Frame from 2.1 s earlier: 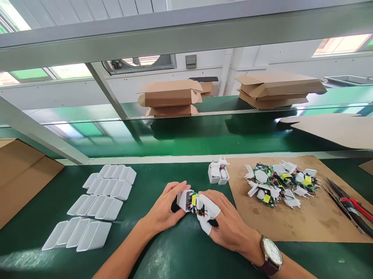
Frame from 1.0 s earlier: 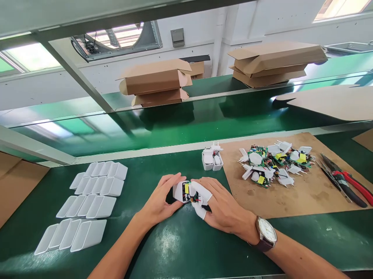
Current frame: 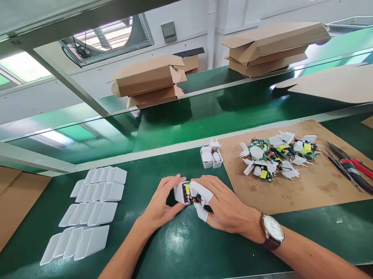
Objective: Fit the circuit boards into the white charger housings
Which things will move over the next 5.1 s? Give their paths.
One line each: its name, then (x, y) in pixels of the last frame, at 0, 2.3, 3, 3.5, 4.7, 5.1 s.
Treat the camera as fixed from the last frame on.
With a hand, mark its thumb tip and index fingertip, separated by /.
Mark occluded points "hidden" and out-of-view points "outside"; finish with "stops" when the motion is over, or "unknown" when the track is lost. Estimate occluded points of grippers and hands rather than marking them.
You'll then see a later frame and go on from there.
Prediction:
white charger housing: (181, 193) (188, 193) (190, 192) (189, 192) (177, 179) (196, 163)
circuit board with plug cap: (190, 194) (184, 190) (184, 193) (183, 193) (172, 175) (194, 156)
left hand: (185, 198)/(181, 175) (178, 203)/(173, 170) (174, 192)/(173, 194) (173, 191)/(172, 194) (178, 182)/(165, 162) (194, 169)/(189, 148)
right hand: (201, 199)/(189, 182) (198, 197)/(190, 196) (195, 197)/(186, 192) (195, 198)/(186, 194) (188, 211)/(184, 208) (197, 217)/(196, 217)

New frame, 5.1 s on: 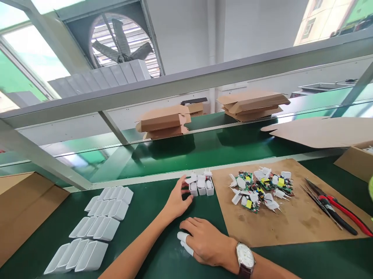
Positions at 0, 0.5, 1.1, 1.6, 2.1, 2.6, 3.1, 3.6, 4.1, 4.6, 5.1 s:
white charger housing: (91, 256) (96, 245) (175, 210) (181, 213) (181, 215) (181, 215) (175, 214) (174, 216) (175, 216) (178, 218) (179, 221)
circuit board with plug cap: hidden hidden hidden hidden hidden (239, 189) (188, 220) (187, 209) (188, 205) (185, 214) (186, 216)
left hand: (191, 194)/(188, 175) (109, 231)/(105, 228) (172, 221)/(168, 222) (181, 221)/(179, 214) (179, 222)/(181, 215) (180, 223)/(180, 207) (177, 220)/(175, 202) (173, 228)/(173, 196) (180, 239)/(175, 195) (179, 221)/(180, 202) (177, 221)/(183, 204)
right hand: (190, 244)/(188, 243) (194, 239)/(184, 249) (199, 233)/(190, 243) (260, 208)/(245, 203) (254, 186)/(240, 178) (229, 187)/(223, 177) (198, 232)/(186, 210) (199, 215)/(188, 202) (200, 212)/(190, 198) (199, 223)/(185, 207) (204, 229)/(188, 217)

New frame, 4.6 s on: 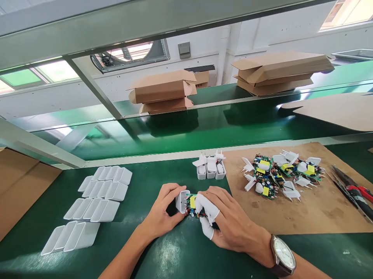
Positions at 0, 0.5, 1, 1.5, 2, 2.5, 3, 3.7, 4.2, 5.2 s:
white charger housing: (182, 201) (183, 205) (184, 204) (185, 204) (189, 204) (180, 203) (185, 203) (189, 202) (189, 206) (180, 176)
circuit board with plug cap: (194, 204) (194, 203) (193, 203) (193, 203) (192, 210) (173, 200) (176, 199) (183, 201) (182, 194) (176, 170)
left hand: (184, 207)/(186, 188) (182, 206)/(190, 190) (181, 207)/(190, 190) (184, 208)/(191, 189) (189, 213)/(191, 192) (177, 202)/(177, 177) (175, 208)/(171, 178) (173, 196)/(181, 192) (194, 218)/(175, 187) (182, 183)/(175, 167)
right hand: (210, 213)/(195, 197) (214, 217)/(196, 205) (211, 215)/(197, 206) (211, 214)/(201, 208) (204, 211)/(193, 197) (188, 214)/(178, 207) (199, 207)/(188, 206) (197, 206)/(188, 198) (192, 197)/(185, 199) (226, 171)/(222, 158)

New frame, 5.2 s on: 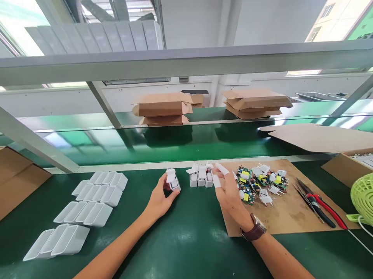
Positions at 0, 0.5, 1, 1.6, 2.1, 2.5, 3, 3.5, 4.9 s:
white charger housing: (174, 183) (187, 179) stops
circuit board with plug cap: (171, 177) (187, 170) stops
white charger housing: (71, 239) (71, 239) (79, 244) (173, 195) (171, 197) (170, 198) (170, 200) (164, 199) (175, 205)
circuit board with plug cap: hidden hidden hidden (245, 193) (224, 213) (192, 211) (187, 209) (186, 193) (183, 203)
left hand: (176, 190)/(170, 174) (161, 197)/(159, 179) (87, 246)/(82, 256) (177, 201)/(173, 204) (174, 203)/(173, 205) (172, 206)/(170, 201) (174, 214)/(170, 183) (172, 209)/(166, 181) (175, 208)/(181, 189)

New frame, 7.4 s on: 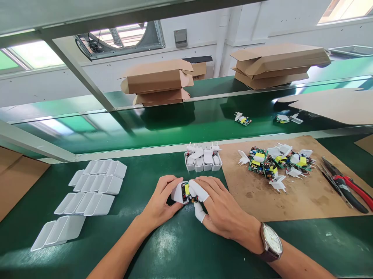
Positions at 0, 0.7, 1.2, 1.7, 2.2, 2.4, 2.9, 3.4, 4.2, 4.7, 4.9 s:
white charger housing: (178, 193) (180, 197) (184, 193) (185, 193) (188, 194) (188, 193) (188, 193) (183, 201) (187, 196) (191, 196) (192, 195)
circuit board with plug cap: (188, 192) (190, 197) (181, 185) (184, 188) (181, 189) (179, 190) (179, 191) (181, 191) (183, 191) (189, 190) (190, 190)
circuit board with plug cap: (243, 119) (243, 119) (243, 119) (243, 119) (243, 119) (243, 119) (243, 119) (243, 119) (243, 119) (243, 119) (161, 127)
left hand: (182, 197)/(183, 179) (186, 202)/(187, 183) (176, 192)/(180, 173) (182, 203)/(174, 172) (179, 195)/(179, 183) (177, 195)/(178, 185) (177, 195)/(178, 186) (189, 210)/(175, 185) (187, 202)/(181, 175) (190, 208)/(188, 178) (193, 208)/(192, 178)
right hand: (205, 204)/(194, 200) (194, 206)/(186, 190) (191, 200)/(181, 193) (192, 197)/(186, 199) (193, 198)/(185, 194) (192, 199)/(185, 191) (191, 199)/(183, 191) (188, 195)/(181, 198) (201, 176)/(190, 169) (201, 127)/(203, 123) (180, 129)/(182, 125)

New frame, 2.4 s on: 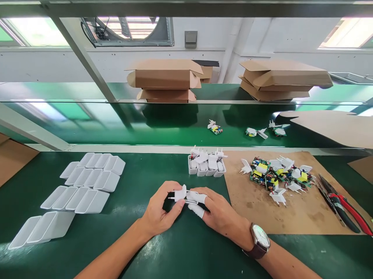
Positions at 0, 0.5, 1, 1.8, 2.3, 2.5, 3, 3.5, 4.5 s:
white charger housing: (191, 198) (191, 199) (186, 207) (188, 201) (192, 201) (192, 201) (196, 201) (194, 201) (187, 199)
circuit board with plug cap: (181, 195) (181, 195) (182, 195) (184, 196) (190, 195) (191, 195) (195, 195) (192, 196) (182, 192)
circuit board with plug cap: (215, 127) (215, 127) (215, 127) (215, 127) (215, 127) (143, 124) (189, 113) (211, 124) hidden
circuit board with plug cap: (254, 133) (254, 133) (254, 133) (254, 133) (254, 133) (254, 133) (254, 133) (210, 131) hidden
left hand: (179, 200)/(182, 190) (179, 199)/(181, 191) (192, 217)/(182, 189) (188, 207)/(183, 178) (189, 214)/(189, 182) (193, 214)/(193, 182) (192, 213)/(193, 184) (190, 210)/(191, 183) (187, 202)/(187, 185)
right hand: (194, 205)/(188, 196) (192, 205)/(185, 196) (192, 201)/(182, 203) (206, 182)/(196, 174) (206, 131)/(208, 127) (185, 131)/(186, 127) (210, 122)/(212, 118) (224, 133)/(226, 130) (283, 197)/(287, 186)

